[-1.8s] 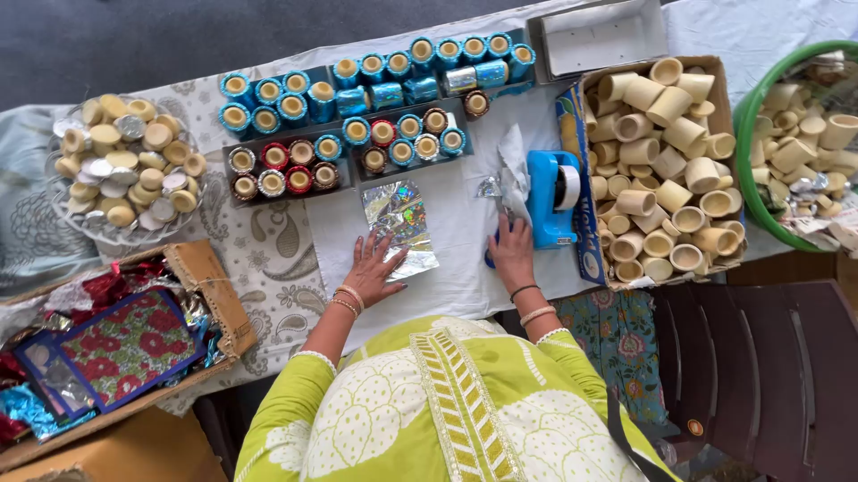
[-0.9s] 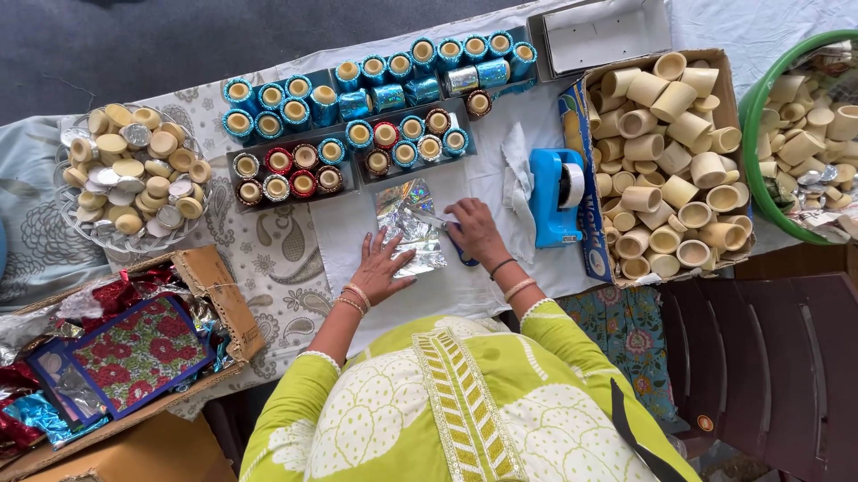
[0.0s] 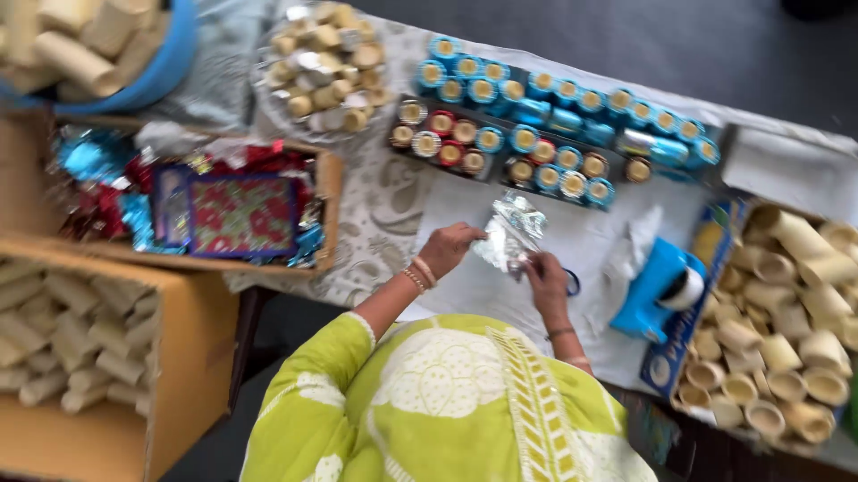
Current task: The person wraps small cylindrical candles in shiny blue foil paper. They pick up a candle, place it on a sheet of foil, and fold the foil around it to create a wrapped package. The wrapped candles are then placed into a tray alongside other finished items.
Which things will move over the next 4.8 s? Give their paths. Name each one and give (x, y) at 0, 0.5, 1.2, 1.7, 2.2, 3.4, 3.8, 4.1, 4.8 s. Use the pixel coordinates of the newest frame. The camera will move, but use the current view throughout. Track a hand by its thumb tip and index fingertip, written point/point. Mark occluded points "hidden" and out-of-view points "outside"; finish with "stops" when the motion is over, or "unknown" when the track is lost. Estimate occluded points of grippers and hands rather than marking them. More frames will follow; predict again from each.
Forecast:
blue-handled scissors: (560, 278) (529, 264) stops
blue and silver foil sheet: (511, 233) (515, 211) stops
white wiping cloth: (630, 261) (630, 261) (630, 261) (630, 261) (630, 261) (635, 241) (602, 243) (573, 246) (492, 248)
hollow beige cylinder: hidden hidden hidden (733, 265) (670, 260) (459, 243) (463, 244) (474, 242) (479, 242)
left hand: (469, 241)/(484, 237) (307, 265)/(305, 274) (284, 247)/(281, 244) (291, 231)/(283, 225) (460, 236)/(465, 219) (474, 257)/(478, 246) (475, 257)/(477, 242) (482, 251)/(487, 243) (487, 231)/(480, 236)
right hand: (524, 265)/(531, 258) (539, 263)/(542, 255) (596, 274)/(606, 265) (736, 292)/(752, 291) (684, 270)/(694, 278) (631, 245)/(657, 232) (590, 265)/(597, 250) (582, 257)/(592, 257) (485, 259)/(493, 249)

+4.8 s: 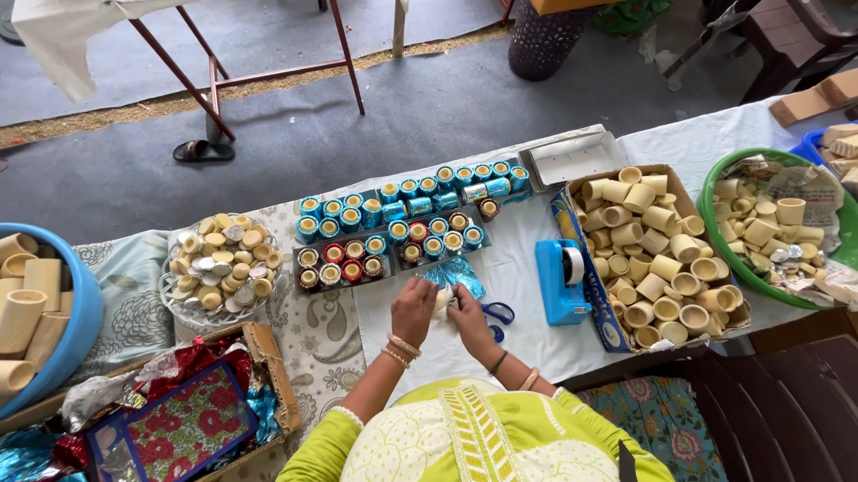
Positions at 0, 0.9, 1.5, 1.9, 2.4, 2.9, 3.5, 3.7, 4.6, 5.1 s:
white wiping cloth: (446, 297) (449, 274) (523, 291) (595, 277) (605, 242) (590, 237) (561, 227) (533, 232) (418, 255) (413, 258)
hollow beige cylinder: (437, 303) (433, 300) (407, 296) (402, 292) stops
small round yellowish lid: hidden hidden hidden hidden hidden hidden (509, 222) (437, 256) (402, 272) (400, 277)
left hand: (431, 281)/(429, 290) (419, 281)/(430, 287) (423, 307)/(415, 282) (410, 303)/(403, 266) (402, 295)/(401, 280) (404, 297)/(405, 285) (448, 265)/(454, 250) (441, 261)/(448, 245) (392, 261)/(409, 250) (391, 266)/(406, 251)
right hand: (447, 309)/(447, 297) (434, 314)/(441, 296) (521, 291)/(527, 285) (620, 263)/(614, 265) (602, 227)/(605, 219) (586, 227)/(586, 213) (509, 235)/(508, 213) (444, 267)/(437, 240) (410, 286)/(404, 270) (410, 290)/(401, 275)

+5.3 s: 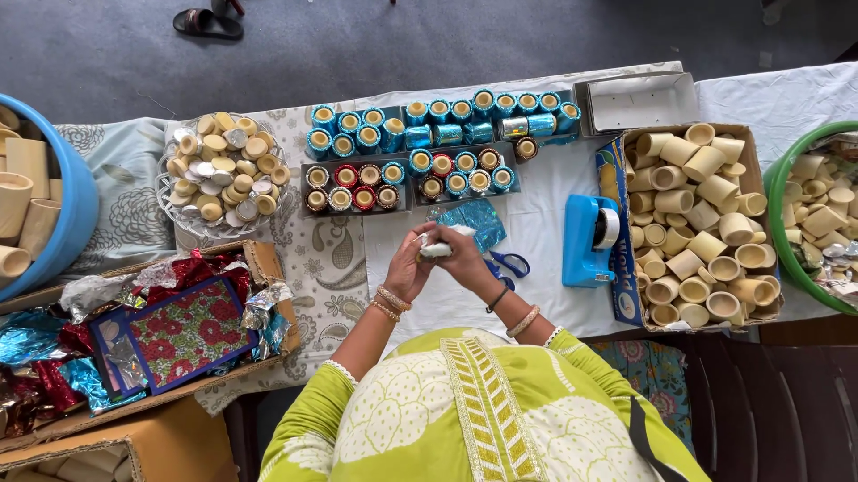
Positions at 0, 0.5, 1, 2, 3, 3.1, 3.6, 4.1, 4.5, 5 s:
blue-handled scissors: (501, 265) (501, 265) (501, 265) (501, 265) (501, 265) (492, 251) (512, 234) (522, 240) stops
blue and silver foil sheet: (475, 222) (475, 222) (475, 222) (455, 223) (453, 230) (454, 230) (456, 231) (460, 233) (470, 238) (459, 227)
white wiping cloth: (442, 242) (557, 214) (549, 235) stops
hollow beige cylinder: (423, 246) (423, 246) (423, 246) (416, 249) (401, 251) stops
small round yellowish lid: (422, 242) (376, 251) (373, 234) stops
left hand: (418, 236)/(431, 225) (390, 246)/(380, 245) (392, 244)/(384, 228) (422, 258)/(418, 233) (444, 253)/(441, 232) (442, 256)/(439, 250) (438, 250)/(449, 237) (454, 259)/(464, 233) (455, 255)/(454, 245) (443, 241)/(442, 240)
right hand: (426, 260)/(430, 243) (545, 219)/(560, 213) (512, 234)/(516, 222) (484, 220)/(476, 218) (479, 271)/(478, 255) (489, 265)/(496, 241) (514, 249)/(518, 230) (467, 258)/(475, 238) (478, 258)/(478, 251) (520, 250)/(520, 232)

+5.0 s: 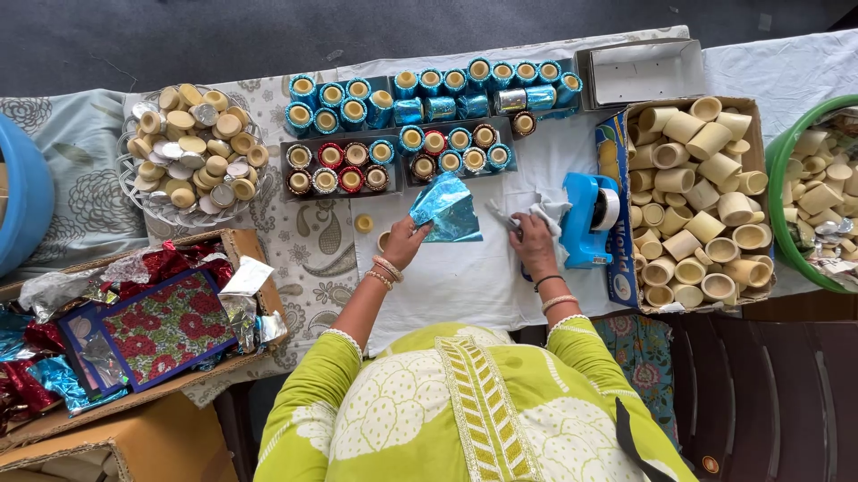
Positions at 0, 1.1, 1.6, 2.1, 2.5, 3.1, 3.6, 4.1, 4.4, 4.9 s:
blue and silver foil sheet: (446, 210) (440, 230) (443, 223) (446, 219) (447, 217) (442, 217) (440, 214) (446, 210) (442, 207) (438, 207)
hollow beige cylinder: (385, 241) (385, 241) (385, 241) (387, 234) (411, 223) (456, 212) (448, 217) (449, 217) (453, 219) (444, 219)
left hand: (431, 226)/(429, 224) (426, 255)/(413, 243) (429, 261)/(415, 250) (395, 254)/(381, 222) (420, 236)/(413, 207) (457, 229)/(456, 197) (452, 232)/(451, 200) (445, 234)/(441, 206) (435, 235)/(433, 202) (423, 235)/(431, 217)
right hand: (510, 233)/(510, 215) (462, 226)/(471, 212) (437, 239)/(445, 211) (432, 250)/(442, 208) (432, 250)/(443, 208) (435, 252)/(450, 214) (458, 251)/(453, 216) (458, 235)/(460, 201) (463, 233)/(458, 206) (457, 232)/(448, 207)

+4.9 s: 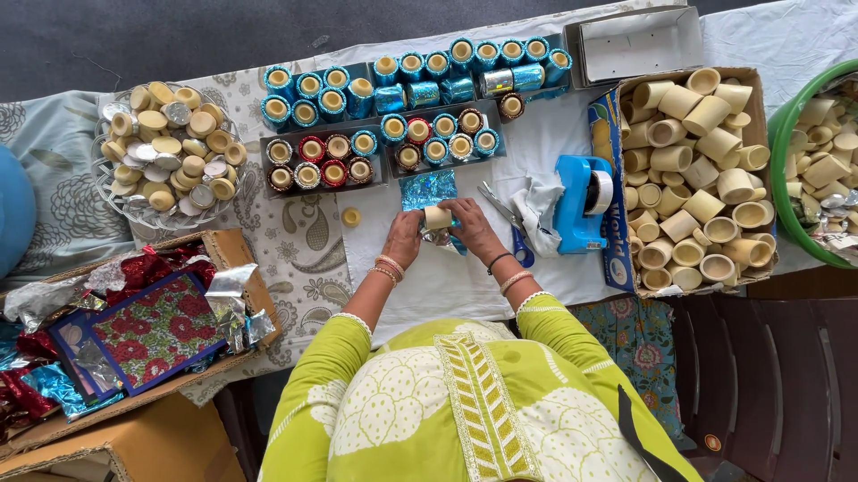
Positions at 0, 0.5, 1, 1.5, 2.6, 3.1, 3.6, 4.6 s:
left hand: (417, 233)/(423, 215) (413, 238)/(417, 222) (429, 235)/(423, 231) (423, 226)/(417, 223) (429, 238)/(437, 222) (426, 236)/(437, 222) (433, 240)/(432, 224) (422, 231)/(417, 205)
right hand: (451, 229)/(440, 205) (450, 236)/(437, 202) (438, 230)/(432, 202) (441, 228)/(434, 210) (431, 212)/(431, 207) (437, 195)/(433, 175) (434, 206)/(439, 201) (433, 236)/(429, 227)

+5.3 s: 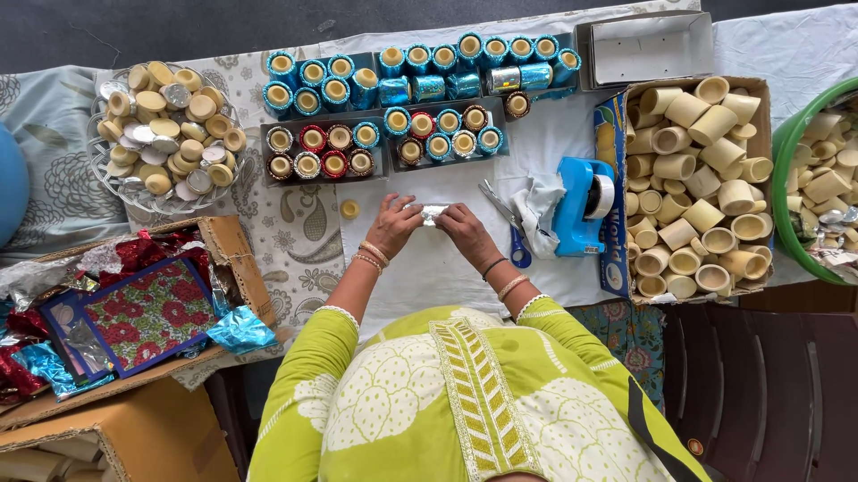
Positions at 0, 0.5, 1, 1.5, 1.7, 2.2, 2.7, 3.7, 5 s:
blue and silver foil sheet: (429, 214) (424, 216) (438, 208) (439, 205) (438, 204) (435, 204) (435, 204) (439, 203) (443, 204)
hollow beige cylinder: (429, 214) (424, 216) (438, 208) (439, 205) (438, 204) (435, 204) (435, 204) (439, 203) (443, 204)
left hand: (417, 223)/(419, 220) (414, 235)/(407, 229) (432, 220)/(430, 212) (431, 220)/(431, 204) (431, 220)/(431, 197) (429, 221)/(425, 194) (431, 218)/(423, 188) (434, 217)/(428, 189) (435, 219)/(430, 190)
right hand: (439, 228)/(437, 220) (445, 226)/(436, 219) (451, 227)/(440, 219) (457, 229)/(459, 220) (446, 212)/(453, 195) (505, 215)/(514, 204) (449, 223)/(450, 204) (583, 215)/(586, 217) (596, 245)/(599, 247)

